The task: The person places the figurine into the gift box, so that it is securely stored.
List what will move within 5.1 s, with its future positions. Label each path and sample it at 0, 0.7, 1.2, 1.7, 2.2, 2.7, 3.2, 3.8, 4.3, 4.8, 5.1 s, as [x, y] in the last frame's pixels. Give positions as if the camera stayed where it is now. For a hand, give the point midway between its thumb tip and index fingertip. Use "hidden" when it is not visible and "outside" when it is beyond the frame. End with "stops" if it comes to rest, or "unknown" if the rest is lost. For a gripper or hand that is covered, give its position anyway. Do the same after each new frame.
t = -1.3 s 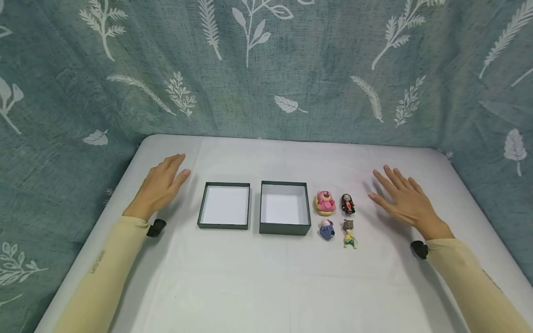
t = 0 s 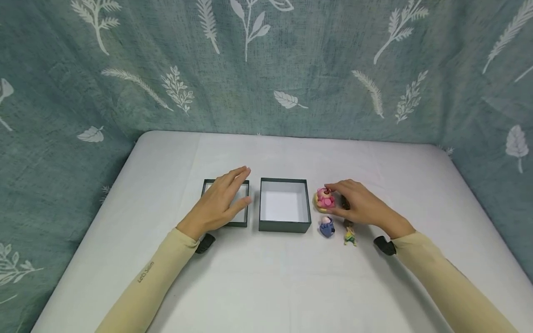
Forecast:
pink bear figurine: [325, 199] [325, 199] [325, 199] [325, 199] [325, 196] [320, 186] [309, 184] [277, 200] [272, 201] stops
left hand: [258, 182] [272, 195] [274, 198] unknown
right hand: [330, 199] [330, 199] [330, 199] [330, 199] [330, 196] [325, 186] [313, 186] [284, 199] [279, 200] stops

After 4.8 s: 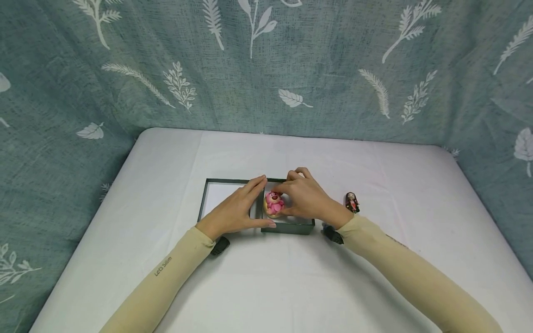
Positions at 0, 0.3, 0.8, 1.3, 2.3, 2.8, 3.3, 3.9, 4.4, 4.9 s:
right hand: [280, 203] [281, 203] [280, 203] [281, 202] [292, 199] [323, 203] [346, 216] [336, 228] stops

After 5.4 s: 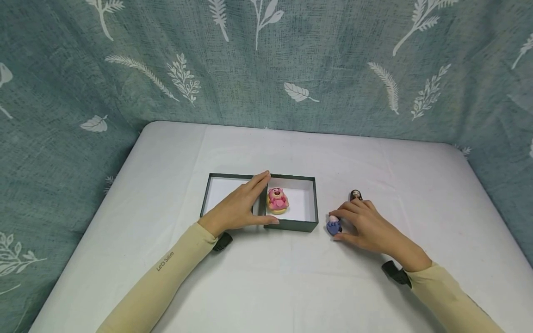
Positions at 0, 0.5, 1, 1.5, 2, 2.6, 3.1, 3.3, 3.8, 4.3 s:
blue donkey figurine: [334, 226] [334, 224] [333, 225] [334, 223] [337, 218] [332, 209] [316, 207] [312, 206] [310, 206] [300, 202]
right hand: [336, 225] [336, 223] [336, 223] [337, 222] [340, 217] [335, 207] [320, 207] [316, 207] [314, 206] [304, 203]

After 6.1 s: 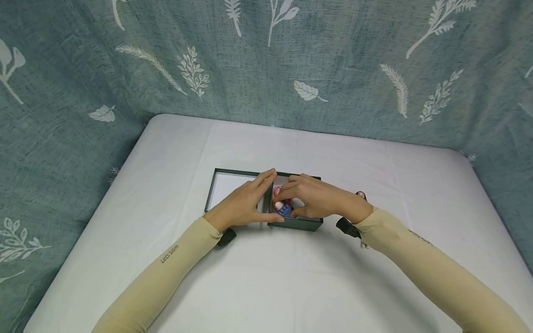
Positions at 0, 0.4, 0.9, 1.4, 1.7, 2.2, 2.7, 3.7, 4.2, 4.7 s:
right hand: [289, 210] [287, 212] [287, 214] [287, 214] [286, 213] [288, 212] [293, 209] [360, 193] [360, 202] [362, 201]

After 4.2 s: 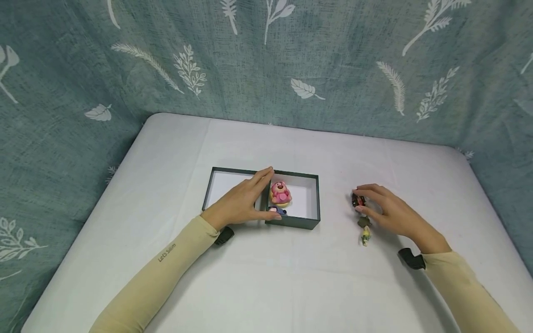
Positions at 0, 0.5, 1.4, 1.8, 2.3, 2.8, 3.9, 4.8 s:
black-haired girl figurine: [359, 200] [360, 200] [359, 196] [358, 196] [360, 196] [360, 195] [356, 191] [321, 192]
right hand: [358, 200] [359, 199] [357, 196] [356, 196] [357, 196] [358, 195] [354, 192] [319, 193]

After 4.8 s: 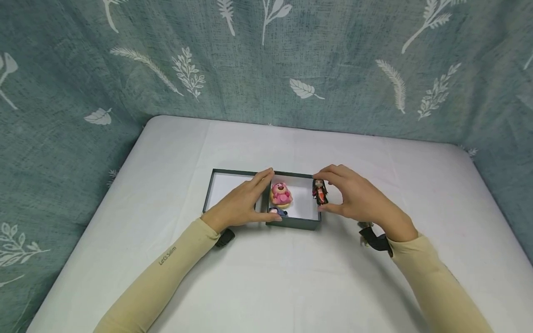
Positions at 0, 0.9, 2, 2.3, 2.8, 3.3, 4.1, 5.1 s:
black-haired girl figurine: [320, 192] [301, 198] stops
right hand: [319, 193] [302, 200] [300, 202] [301, 201] [301, 201] [301, 202] [300, 202] [307, 200]

